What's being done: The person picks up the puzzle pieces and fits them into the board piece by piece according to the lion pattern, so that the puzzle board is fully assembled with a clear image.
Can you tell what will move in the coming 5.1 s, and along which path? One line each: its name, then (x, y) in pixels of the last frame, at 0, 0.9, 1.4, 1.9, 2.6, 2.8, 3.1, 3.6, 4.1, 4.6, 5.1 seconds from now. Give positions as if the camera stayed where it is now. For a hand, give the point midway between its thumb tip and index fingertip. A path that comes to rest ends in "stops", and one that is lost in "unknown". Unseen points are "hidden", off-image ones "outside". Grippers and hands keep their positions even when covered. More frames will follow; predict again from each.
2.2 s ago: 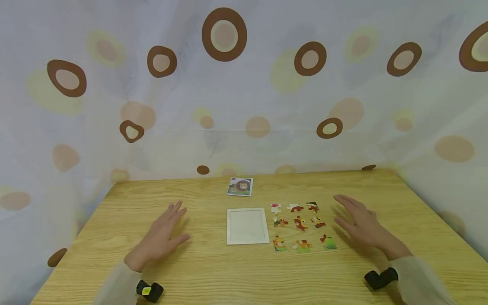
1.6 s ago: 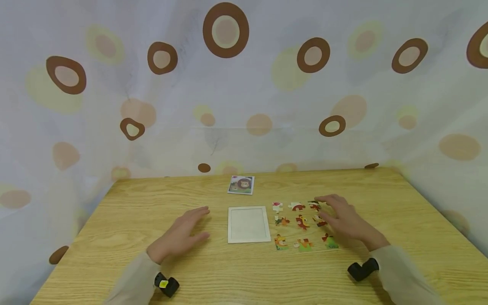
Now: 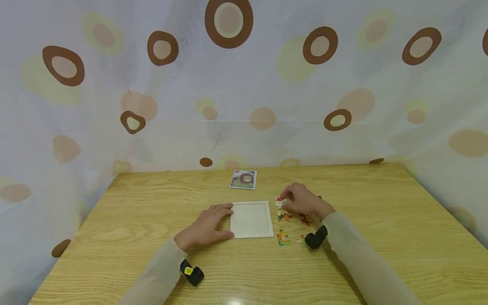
white puzzle piece with pink mark: (281, 202) (268, 194) (247, 207) (239, 209) stops
right hand: (285, 200) (274, 194) (253, 202) (246, 203) (245, 203) (245, 201) (253, 197) (276, 192) (295, 193) (299, 200) (298, 197)

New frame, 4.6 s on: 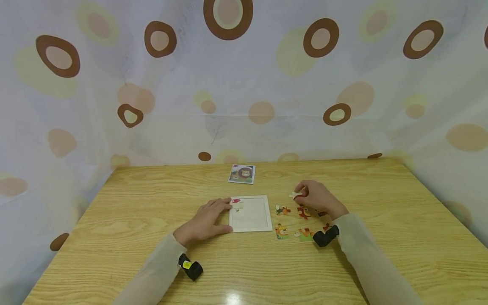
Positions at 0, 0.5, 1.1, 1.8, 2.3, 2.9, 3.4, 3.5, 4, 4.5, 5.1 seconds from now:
white and brown mane puzzle piece: (297, 195) (294, 193) (265, 197) (247, 203) (246, 203) (245, 203) (247, 202) stops
right hand: (298, 195) (296, 191) (269, 193) (251, 198) (252, 198) (253, 198) (253, 197) (254, 196) (269, 190) (295, 184) (314, 190)

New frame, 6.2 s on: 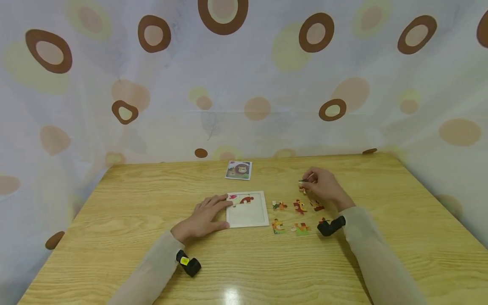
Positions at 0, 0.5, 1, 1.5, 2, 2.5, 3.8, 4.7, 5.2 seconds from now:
dark green and brown corner puzzle piece: (305, 186) (271, 192) (257, 196) (255, 198) (256, 198) (255, 197) (255, 197) hidden hidden
green and orange edge puzzle piece: (279, 205) (279, 205) (279, 205) (279, 205) (279, 205) (279, 205) (254, 199) (235, 205) (235, 208)
right hand: (305, 182) (275, 188) (260, 191) (259, 193) (258, 191) (278, 200) (256, 195) (238, 204) (240, 205)

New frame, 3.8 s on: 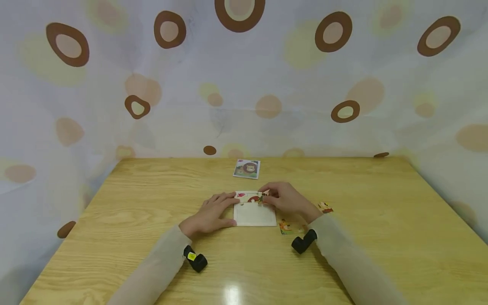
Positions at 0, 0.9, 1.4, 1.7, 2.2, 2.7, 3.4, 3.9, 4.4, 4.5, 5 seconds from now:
green and orange edge puzzle piece: (262, 198) (243, 204) stops
right hand: (265, 195) (246, 203) (248, 204) (249, 206) stops

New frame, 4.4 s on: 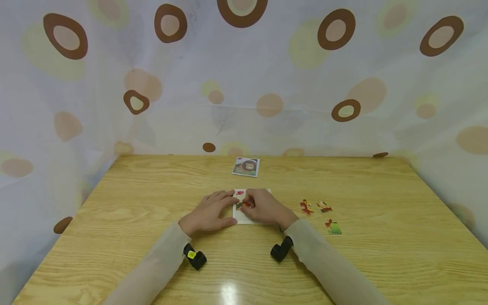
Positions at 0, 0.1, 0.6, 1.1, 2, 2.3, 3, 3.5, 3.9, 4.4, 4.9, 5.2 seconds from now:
lion face and mane puzzle piece: (307, 206) (307, 206) (307, 206) (307, 206) (307, 206) (307, 206) (306, 203) (288, 201) (271, 203) (259, 204) (252, 204) (253, 204)
right hand: (249, 205) (249, 205) (248, 205) (248, 205) (285, 194) (300, 198) (305, 204) (289, 199) (273, 197) (262, 197) (256, 198) (257, 199)

